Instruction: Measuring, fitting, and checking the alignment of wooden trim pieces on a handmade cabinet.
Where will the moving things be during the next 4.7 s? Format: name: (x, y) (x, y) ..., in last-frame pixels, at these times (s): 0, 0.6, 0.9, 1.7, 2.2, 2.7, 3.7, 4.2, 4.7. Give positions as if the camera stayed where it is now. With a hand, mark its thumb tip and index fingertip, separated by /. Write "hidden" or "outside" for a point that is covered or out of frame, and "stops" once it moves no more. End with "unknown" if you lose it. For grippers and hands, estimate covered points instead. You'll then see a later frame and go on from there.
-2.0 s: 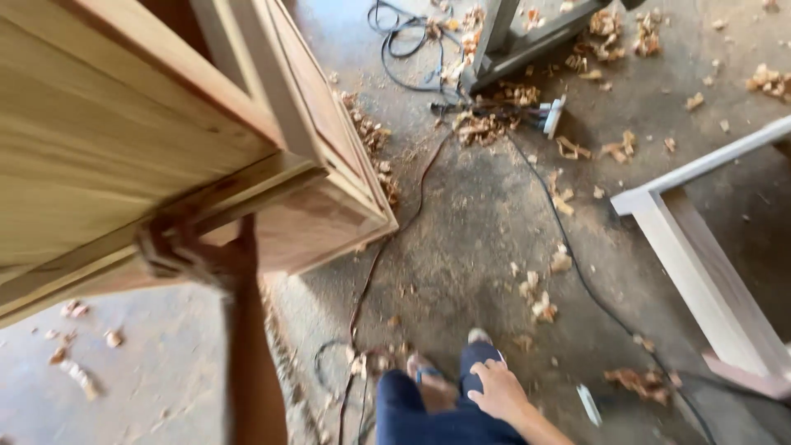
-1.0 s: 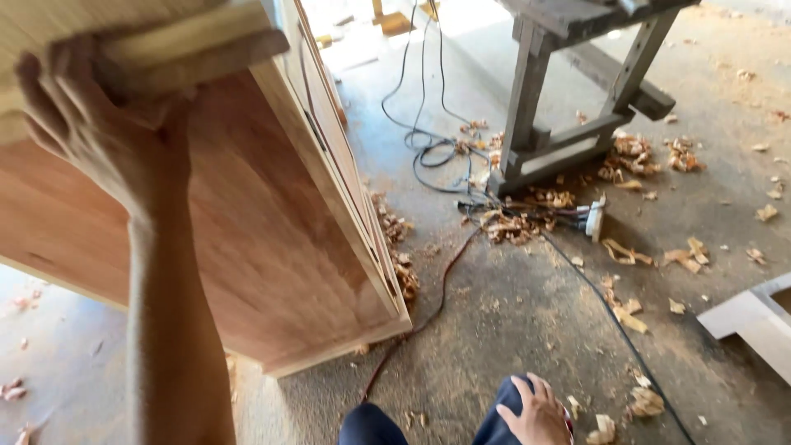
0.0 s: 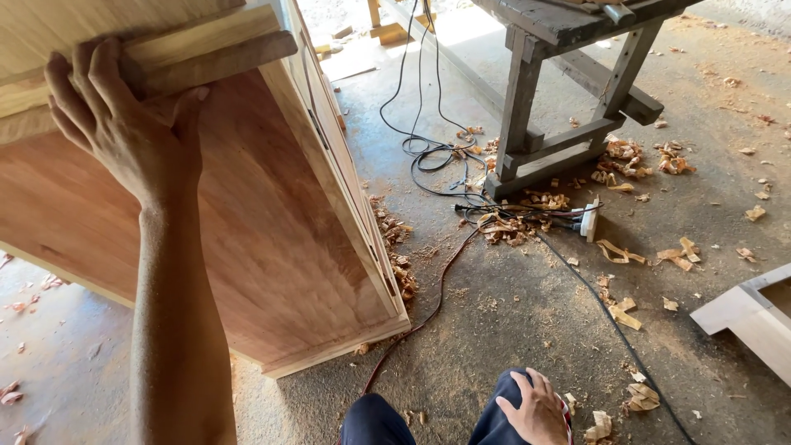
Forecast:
left hand: (209, 100)/(104, 45) (158, 121)/(116, 104) (157, 122)/(141, 130) unknown
right hand: (500, 400)/(517, 373) (496, 404)/(512, 376) (493, 404)/(513, 377) (495, 399)/(514, 372) (492, 405)/(511, 377) (478, 396)/(493, 369) (491, 402)/(505, 375) outside outside

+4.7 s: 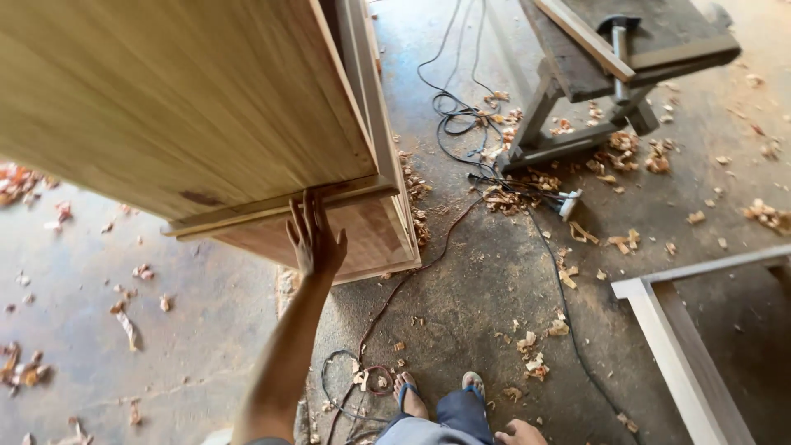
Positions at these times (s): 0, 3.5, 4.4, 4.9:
left hand: (343, 230)/(313, 194) (239, 235)/(206, 227) (442, 417)/(435, 417) (477, 400)/(471, 401)
right hand: (495, 434)/(507, 430) (543, 182)/(547, 173) unknown

